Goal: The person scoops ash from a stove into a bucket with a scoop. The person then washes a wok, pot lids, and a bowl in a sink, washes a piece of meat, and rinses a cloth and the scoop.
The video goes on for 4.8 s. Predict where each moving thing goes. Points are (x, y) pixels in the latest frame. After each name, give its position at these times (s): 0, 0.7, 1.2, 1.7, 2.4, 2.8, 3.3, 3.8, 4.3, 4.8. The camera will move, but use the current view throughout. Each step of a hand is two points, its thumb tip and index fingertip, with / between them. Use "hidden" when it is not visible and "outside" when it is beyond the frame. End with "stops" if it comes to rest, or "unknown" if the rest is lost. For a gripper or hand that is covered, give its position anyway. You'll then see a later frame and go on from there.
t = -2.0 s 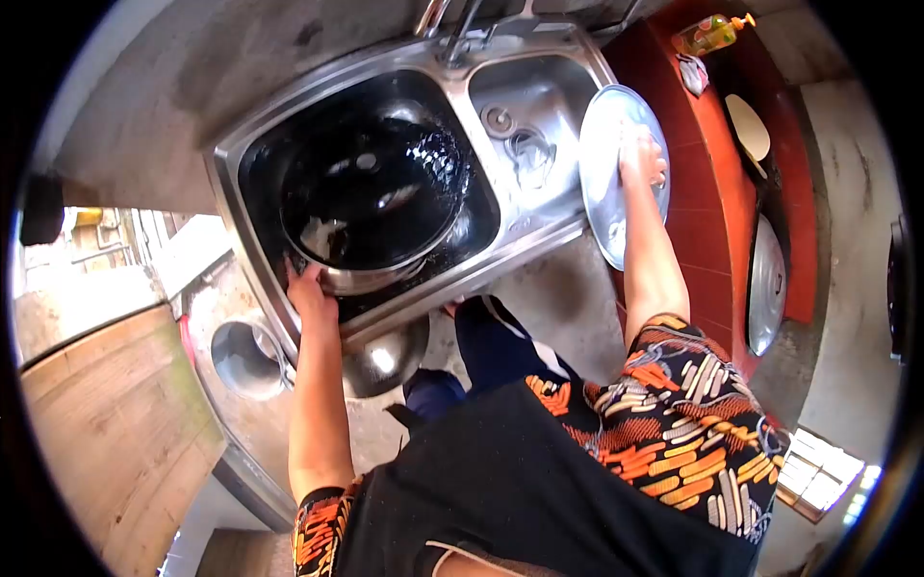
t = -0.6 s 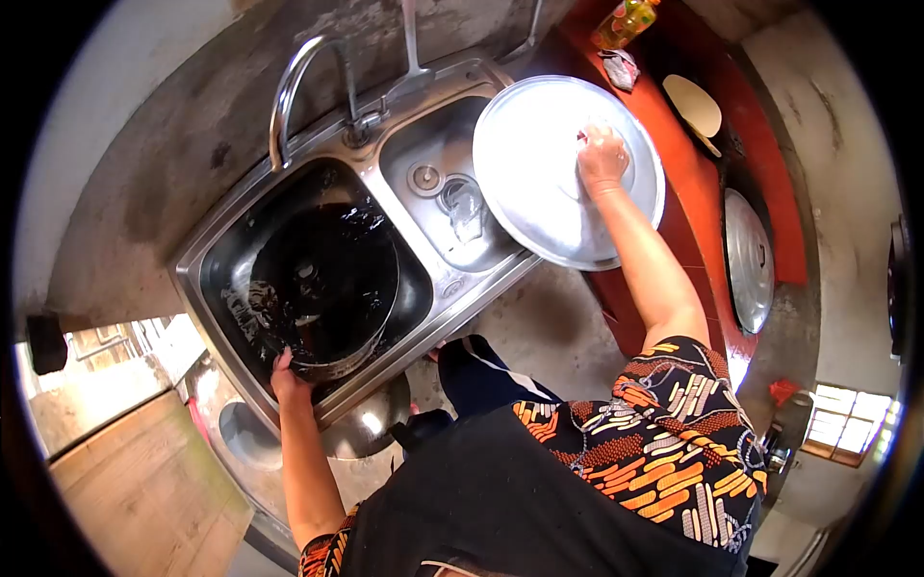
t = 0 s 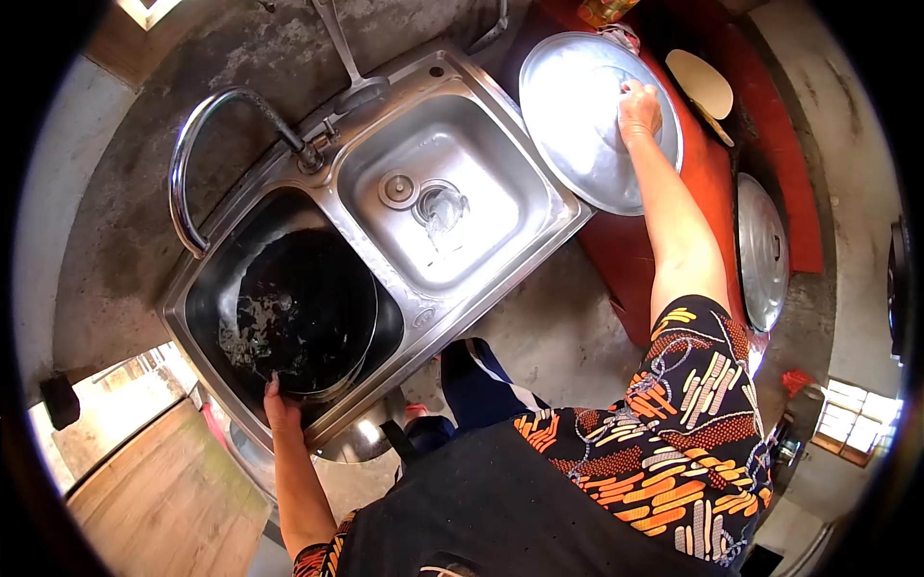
black glass lid stacked on a steel pan: (305, 313) (300, 325) (300, 320) (290, 330) (259, 341) (226, 362) (216, 401) (229, 454) outside (297, 502)
small steel bowl: hidden hidden hidden hidden (295, 401) (295, 401) (295, 401) (295, 401) (300, 391) (266, 516)
left hand: (274, 375)/(277, 366) (267, 369)/(273, 361) (269, 355)/(277, 342) (262, 357)/(272, 347) (208, 392)/(205, 387) (184, 413)/(185, 410) (182, 473)/(183, 467) (195, 540)/(191, 529) outside (309, 511)/(297, 504)
right hand: (626, 90)/(624, 85) (314, 291)/(304, 265) (281, 358)/(263, 334) (290, 322)/(270, 285) (342, 274)/(349, 269) (315, 319)/(314, 327) (299, 320)/(295, 329) (292, 348)/(292, 352) (302, 338)/(304, 334) (288, 472)/(269, 458)

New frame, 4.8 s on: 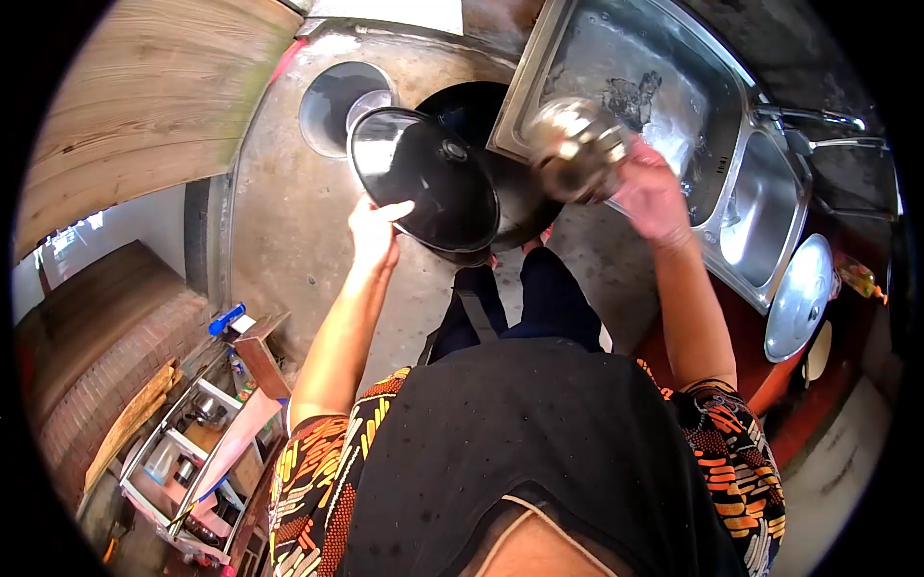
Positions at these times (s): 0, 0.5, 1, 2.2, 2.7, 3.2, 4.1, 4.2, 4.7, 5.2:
black glass lid stacked on a steel pan: (424, 180) (467, 167) (454, 172) (459, 196) stops
small steel bowl: (577, 149) (525, 185) hidden hidden hidden hidden (521, 165) (521, 165) hidden hidden
metal ladle: (638, 104) (638, 104) (638, 104) (632, 123) (633, 148) (670, 163) (435, 246) (459, 233) (498, 215) (522, 214)
left hand: (410, 203)/(397, 182) (453, 195)/(444, 175) (424, 203)/(415, 192) (522, 120)/(517, 98) (591, 148)/(593, 135) (620, 152)/(616, 109) (433, 245)/(427, 243) (461, 235)/(455, 232) (472, 209)/(471, 210) (613, 189)/(608, 170)
right hand: (621, 166)/(603, 130) (522, 200)/(528, 196) (516, 198)/(522, 187) (639, 118)/(643, 102) (634, 162)/(633, 158) (675, 186)/(659, 180) (648, 191)/(653, 199) (647, 188)/(653, 198) (665, 200)/(669, 209) (743, 238)/(745, 237)

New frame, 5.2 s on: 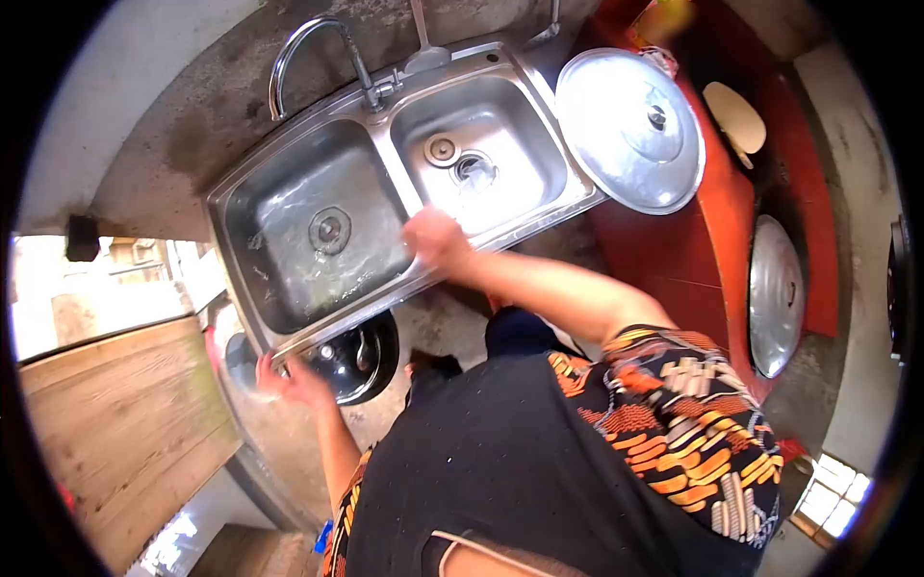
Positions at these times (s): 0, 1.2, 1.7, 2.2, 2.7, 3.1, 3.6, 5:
large silver metal pot lid: (631, 131) (304, 294) (310, 270) (323, 258) (317, 240) stops
pink and grey cloth: (660, 59) (660, 59) (660, 59) (657, 63) (644, 42) (520, 94) (456, 168) (421, 136)
curved chrome faucet spout: (303, 35) (303, 35) (303, 35) (303, 35) (303, 35) (365, 31) (423, 24) (423, 24)
left hand: (289, 354)/(273, 353) (284, 328)/(298, 310) (275, 316)/(265, 306) (273, 314)/(278, 315) (265, 126)/(243, 123) (401, 67)/(386, 48) (319, 163)/(324, 162) (328, 157)/(336, 161)
right hand: (413, 240)/(413, 238) (292, 255)/(287, 242) (312, 234)/(309, 216) (658, 66)/(660, 65) (653, 51)/(655, 47) (553, 60)/(549, 58) (457, 153)/(454, 154) (428, 115)/(425, 113)

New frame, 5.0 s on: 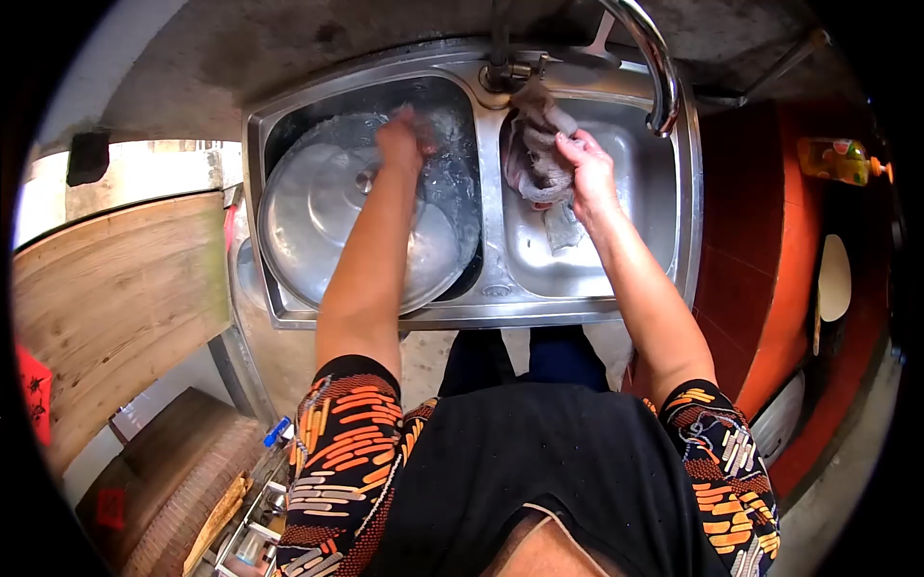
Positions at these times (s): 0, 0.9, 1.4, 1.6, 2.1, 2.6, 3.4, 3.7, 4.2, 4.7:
large silver metal pot lid: (358, 219) (358, 219) (358, 219) (358, 219) (358, 219) (358, 219) (354, 223) (344, 230) stops
pink and grey cloth: (539, 149) (572, 168) (585, 186) (641, 181) (631, 201) (598, 249) (408, 143) (336, 216) (242, 227) (378, 176)
left hand: (412, 110)/(420, 116) (560, 193)/(571, 151) (608, 222)/(608, 184) (543, 159)/(546, 164) (565, 140)/(599, 164) (577, 216)/(581, 219) (285, 274)/(298, 264) (275, 278)/(291, 262) (286, 278)/(300, 281) (282, 280)/(295, 275)
right hand: (561, 135)/(557, 125) (563, 176)/(559, 158) (598, 160)/(585, 161) (643, 152)/(635, 143) (540, 226)/(562, 219) (585, 186)/(589, 197) (437, 162)/(444, 160) (400, 215)/(393, 209) (294, 186)/(289, 173) (371, 123)/(391, 118)

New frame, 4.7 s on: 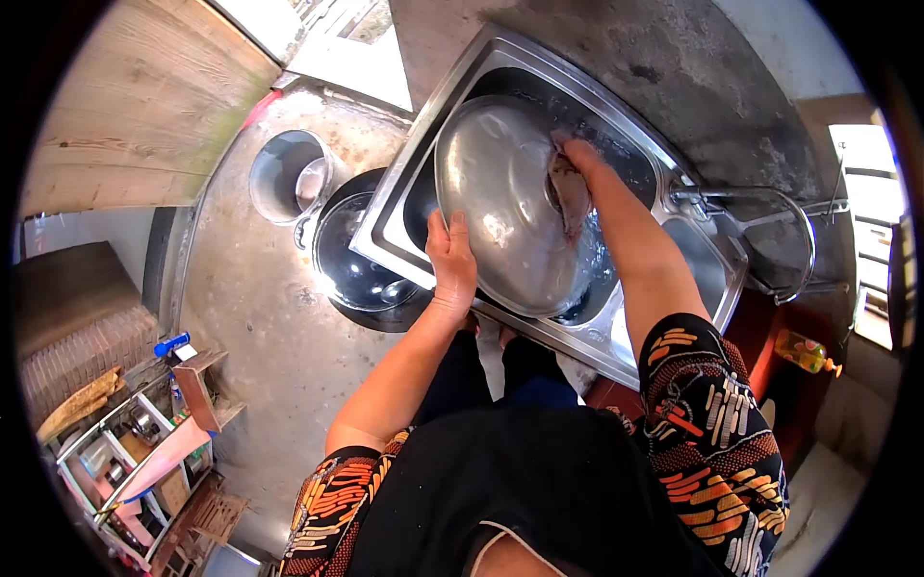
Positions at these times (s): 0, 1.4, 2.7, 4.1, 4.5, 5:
large silver metal pot lid: (513, 206) (672, 214) (542, 212) (577, 215) (656, 208) (710, 206)
pink and grey cloth: (569, 190) (631, 226) (572, 196) (558, 224) stops
left hand: (457, 211)/(465, 216) (762, 167)/(734, 133) (491, 211)/(472, 160) (473, 185)/(504, 170) (576, 200)/(572, 209) (641, 203)/(629, 193)
right hand: (554, 137)/(559, 144) (668, 256)/(666, 248) (570, 203)/(575, 177) (586, 331)/(596, 273) (740, 281)/(744, 248) (730, 334)/(741, 308)

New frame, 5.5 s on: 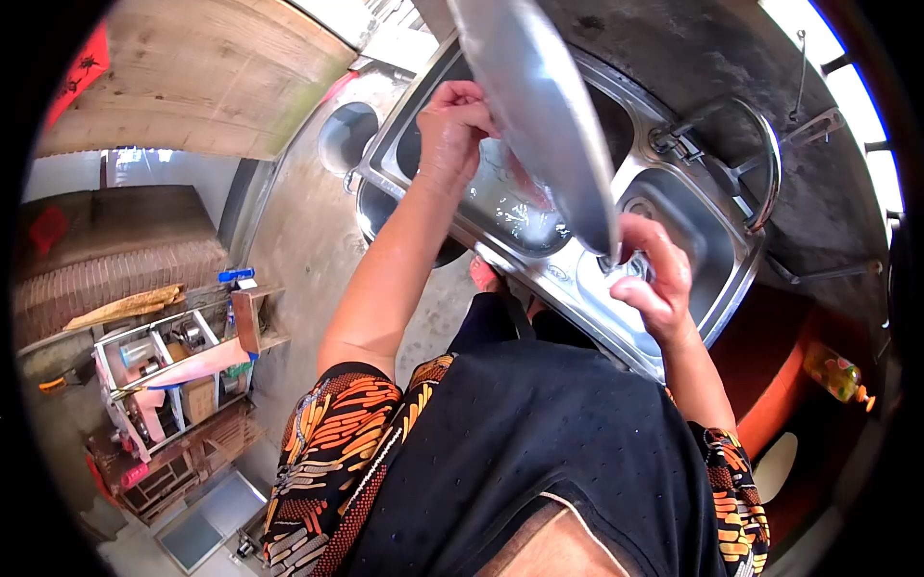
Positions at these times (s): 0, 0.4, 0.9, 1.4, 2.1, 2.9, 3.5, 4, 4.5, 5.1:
large silver metal pot lid: (537, 115) (279, 181) (270, 213) (322, 220) (398, 242) (404, 225) stops
pink and grey cloth: (525, 180) (525, 180) (525, 180) (525, 180) (525, 180) (525, 180) (525, 180) (525, 180) (547, 162) (520, 203)
cream scoop with wooden handle: (774, 466) (774, 466) (774, 466) (774, 466) (774, 466) (774, 466) (774, 466) (785, 487) (711, 319) (538, 121)
left hand: (491, 112)/(479, 93) (255, 172)/(251, 159) (260, 229)/(260, 222) (307, 218)/(305, 214) (422, 196)/(417, 191) (482, 300)/(485, 298) (605, 328)/(595, 321) (592, 313)/(599, 301) (555, 205)/(558, 160) (510, 202)/(511, 203)
right hand: (604, 291)/(611, 223) (565, 254)/(568, 243) (510, 298)/(517, 260) (518, 290)/(519, 256) (519, 301)/(525, 265) (542, 337)/(561, 323) (729, 492)/(746, 494) (744, 576)/(755, 571) (728, 509)/(754, 478) (562, 233)/(561, 222)

